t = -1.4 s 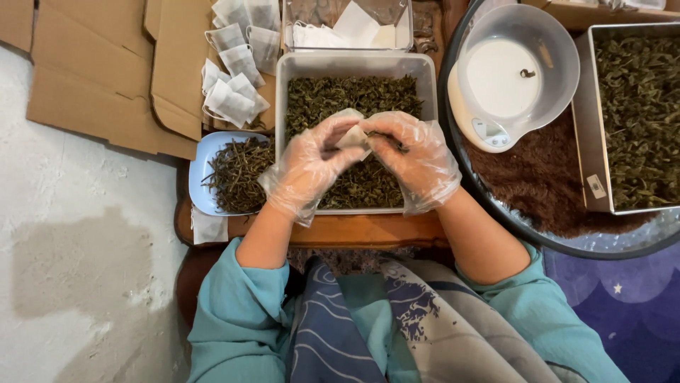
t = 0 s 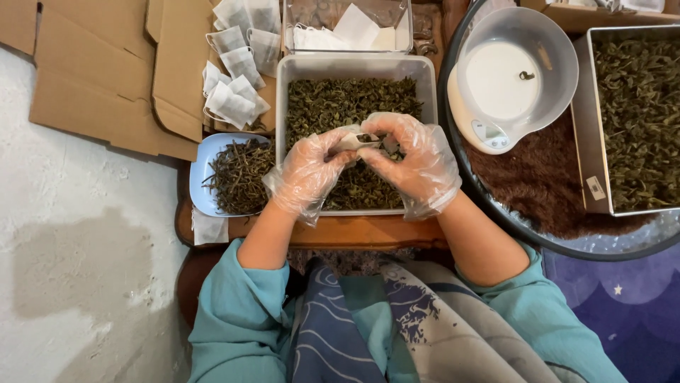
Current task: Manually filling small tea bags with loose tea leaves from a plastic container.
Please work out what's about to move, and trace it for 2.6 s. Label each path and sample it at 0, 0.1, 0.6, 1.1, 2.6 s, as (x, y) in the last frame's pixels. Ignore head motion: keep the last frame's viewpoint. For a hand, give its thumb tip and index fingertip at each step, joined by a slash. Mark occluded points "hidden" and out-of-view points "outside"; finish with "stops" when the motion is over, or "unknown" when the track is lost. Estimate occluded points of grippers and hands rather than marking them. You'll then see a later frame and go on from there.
right hand: (356, 150)/(364, 128) (358, 148)/(362, 133) (359, 152)/(358, 142) (359, 149)/(359, 143) (359, 154)/(363, 138)

